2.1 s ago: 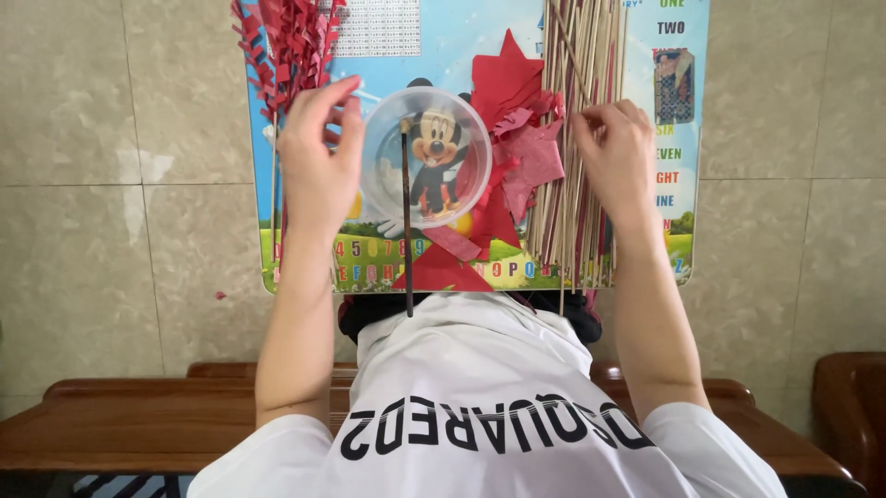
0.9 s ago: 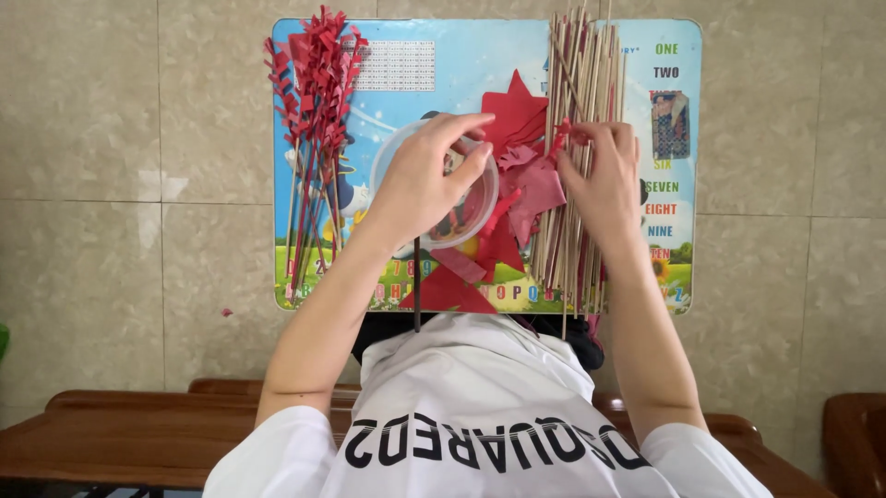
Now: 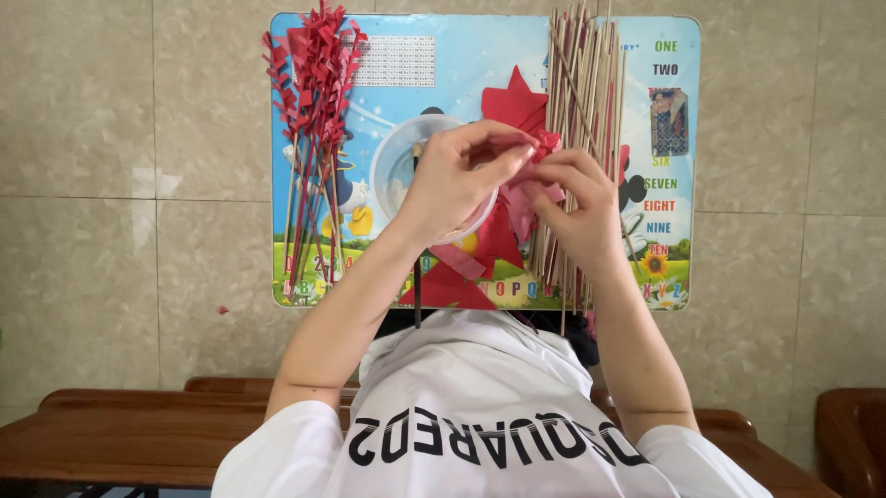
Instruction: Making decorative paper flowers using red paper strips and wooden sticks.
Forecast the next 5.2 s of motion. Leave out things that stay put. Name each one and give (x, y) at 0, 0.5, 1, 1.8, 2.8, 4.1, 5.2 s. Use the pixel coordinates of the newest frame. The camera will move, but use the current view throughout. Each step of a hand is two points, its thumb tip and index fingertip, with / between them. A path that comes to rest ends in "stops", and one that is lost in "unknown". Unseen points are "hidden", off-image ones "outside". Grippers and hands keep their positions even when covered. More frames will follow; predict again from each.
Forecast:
red fringed paper strip: (526, 159) (413, 143) (321, 143) (320, 157) (400, 117) (447, 130) (444, 153)
thin wooden stick: hidden (580, 93) (562, 172) (573, 177) (552, 165) (542, 164) (518, 186)
left hand: (518, 156)/(528, 146) (401, 129)/(404, 117) (293, 125)/(292, 106) (296, 129)/(303, 111) (382, 108)/(373, 75) (454, 102)/(457, 83) (433, 157)/(443, 144)
right hand: (535, 187)/(540, 171) (597, 137)/(604, 134) (582, 184)/(584, 173) (484, 183)/(479, 176) (588, 195)/(581, 185) (566, 203)/(567, 194) (566, 216)/(568, 204)

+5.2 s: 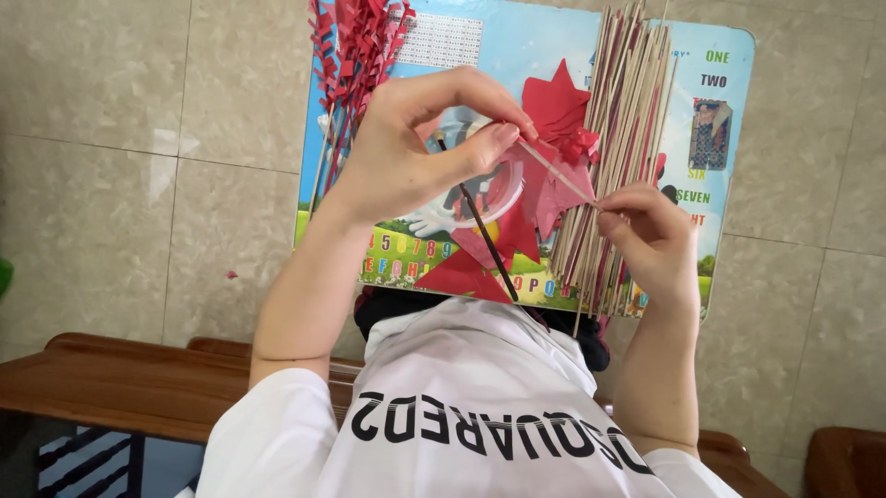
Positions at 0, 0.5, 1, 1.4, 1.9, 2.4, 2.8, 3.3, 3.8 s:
red fringed paper strip: (515, 138) (514, 136) (511, 134) (489, 90) (510, 84) (510, 66) (515, 67) (517, 70) (518, 75)
thin wooden stick: (570, 183) (571, 176) (570, 182) (559, 175) (555, 173) (541, 155) (528, 155) (529, 153) (527, 145)
left hand: (503, 141)/(516, 129) (509, 139)/(522, 125) (526, 171)/(521, 128) (516, 127)/(505, 48) (515, 124)/(502, 94) (492, 85)/(493, 76) (494, 75)/(494, 66) (500, 76)/(499, 68) (511, 89)/(509, 79)
right hand: (606, 219)/(609, 207) (599, 212)/(607, 202) (591, 212)/(604, 200) (580, 212)/(592, 197) (569, 208)/(584, 195) (572, 204)/(568, 192) (549, 208)/(553, 194) (544, 204)/(555, 193) (548, 197)/(551, 187)

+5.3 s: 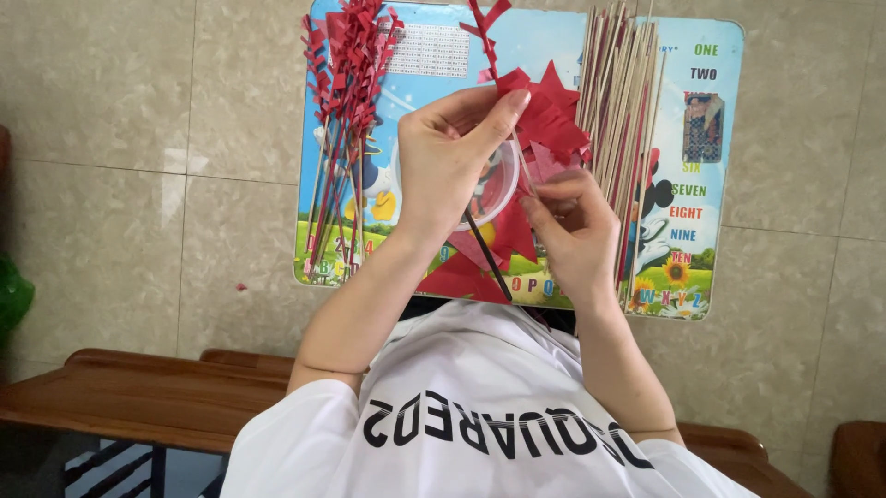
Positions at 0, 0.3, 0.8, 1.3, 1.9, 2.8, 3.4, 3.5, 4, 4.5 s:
red fringed paper strip: (509, 80) (510, 83) (512, 91) (508, 89) (499, 88) (517, 80) (507, 77) (507, 78) (445, 86) (343, 76)
thin wooden stick: (515, 138) (513, 133) (515, 132) (515, 134) (518, 131) (533, 142) (531, 144) (531, 144) (519, 144) (429, 109)
left hand: (518, 102)/(519, 99) (511, 98)/(507, 96) (512, 103)/(512, 111) (513, 105)/(515, 110) (519, 112)/(518, 112) (539, 134)/(537, 131) (531, 133)/(530, 124) (532, 135)/(530, 130) (509, 141)/(514, 139) (420, 111)/(427, 104)
right hand: (528, 202)/(542, 196) (538, 192)/(543, 185) (534, 185)/(545, 180) (540, 184)/(539, 174) (538, 187)/(547, 179) (538, 180)/(555, 169) (541, 183)/(550, 180) (541, 183)/(550, 180) (536, 169)/(555, 167) (503, 166)/(509, 147)

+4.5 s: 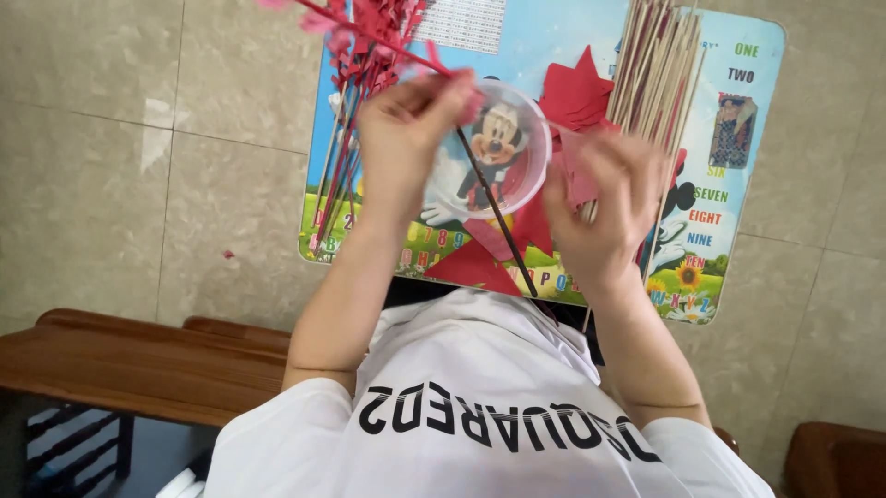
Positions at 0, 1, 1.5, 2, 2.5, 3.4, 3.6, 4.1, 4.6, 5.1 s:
red fringed paper strip: (381, 39) (384, 47) (368, 45) (420, 45) (470, 59) (487, 63) (495, 60) (519, 53) (597, 65) (226, 2)
thin wooden stick: (471, 86) (463, 80) (451, 73) (493, 97) (529, 125) (546, 131) (548, 131) (546, 128) (563, 145) (281, 59)
left hand: (461, 87)/(467, 80) (457, 79)/(465, 86) (427, 65)/(437, 71) (470, 93)/(478, 90) (504, 113)/(514, 93) (539, 132)/(539, 119) (541, 132)/(544, 133) (543, 136)/(550, 119) (560, 157)/(564, 142) (260, 28)/(287, 16)
right hand: (547, 157)/(562, 137) (524, 145)/(507, 134) (547, 187)/(539, 182) (596, 185)/(589, 168) (569, 161)/(571, 157) (560, 158)/(579, 155) (564, 161)/(576, 153) (549, 169)/(566, 170) (538, 190)/(549, 169) (640, 188)/(659, 166)

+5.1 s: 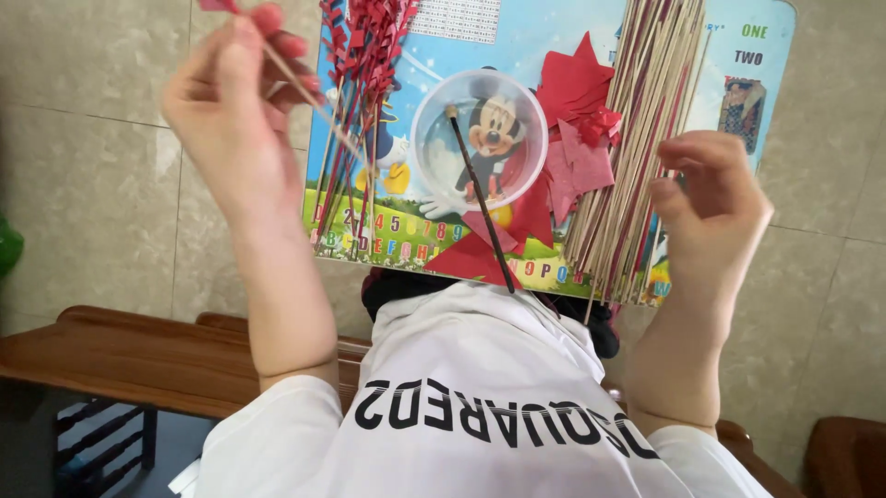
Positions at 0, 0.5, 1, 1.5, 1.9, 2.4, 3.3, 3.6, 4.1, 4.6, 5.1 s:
red fringed paper strip: (219, 6) (383, 14) (393, 15) hidden hidden hidden hidden hidden hidden hidden hidden
thin wooden stick: (277, 61) (379, 133) hidden hidden hidden hidden hidden hidden hidden hidden hidden
red fringed paper strip: (489, 231) (489, 231) (489, 231) (489, 231) (544, 191) (610, 166) (645, 147) (645, 156) (567, 158) (542, 148) (535, 131)
left hand: (255, 30)/(282, 17) (368, 70)/(354, 52) (464, 108)/(464, 85) (491, 130)/(499, 101) (497, 141)/(505, 119) (583, 193)/(594, 156) (585, 199)/(628, 145) (604, 206)/(624, 137) (555, 155)/(568, 130) (548, 155)/(560, 132) (533, 149)/(537, 133)
right hand: (647, 184)/(666, 161) (686, 175)/(696, 167) (612, 169)/(624, 170) (516, 226)/(529, 189) (564, 189)/(568, 178) (624, 169)/(634, 168) (611, 170)/(610, 159) (633, 180)/(628, 166) (636, 158)/(655, 162) (638, 148)/(644, 158) (639, 147)/(646, 151)

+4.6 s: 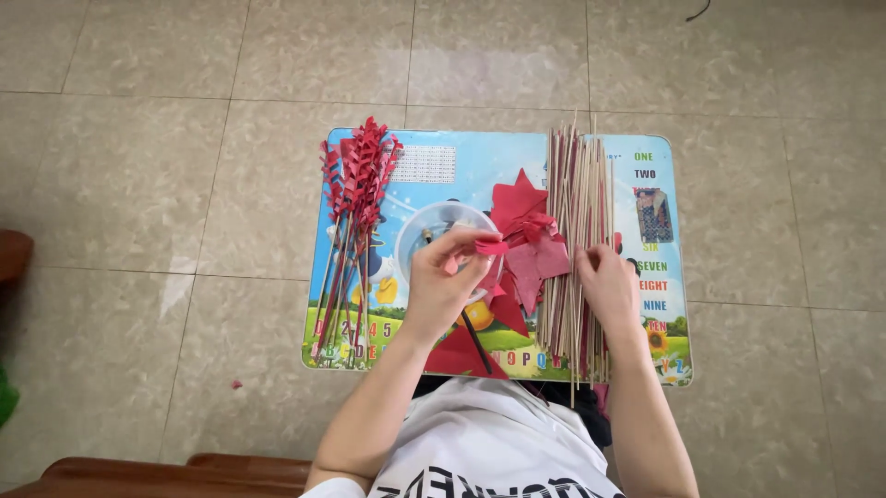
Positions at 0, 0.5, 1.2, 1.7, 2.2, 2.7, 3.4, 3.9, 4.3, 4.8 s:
red fringed paper strip: (485, 252) (476, 241) (443, 238) (352, 296) (353, 265) (369, 253) (415, 218) (427, 216) (434, 212) (447, 217)
thin wooden stick: hidden hidden (596, 233) (542, 268) (486, 304) (495, 375) (523, 275) (511, 263) (507, 273) (516, 275)
left hand: (491, 257)/(496, 240) (478, 253)/(479, 242) (444, 251)/(440, 242) (307, 237)/(318, 222) (301, 226)/(321, 222) unknown
right hand: (575, 251)/(585, 259) (577, 250)/(585, 253) (619, 225)/(624, 209) (481, 262)/(483, 247) (464, 279)/(463, 262) (485, 317)/(465, 299) (533, 299)/(522, 268) (532, 300)/(522, 271) (526, 300)/(518, 274) (533, 302)/(527, 278)

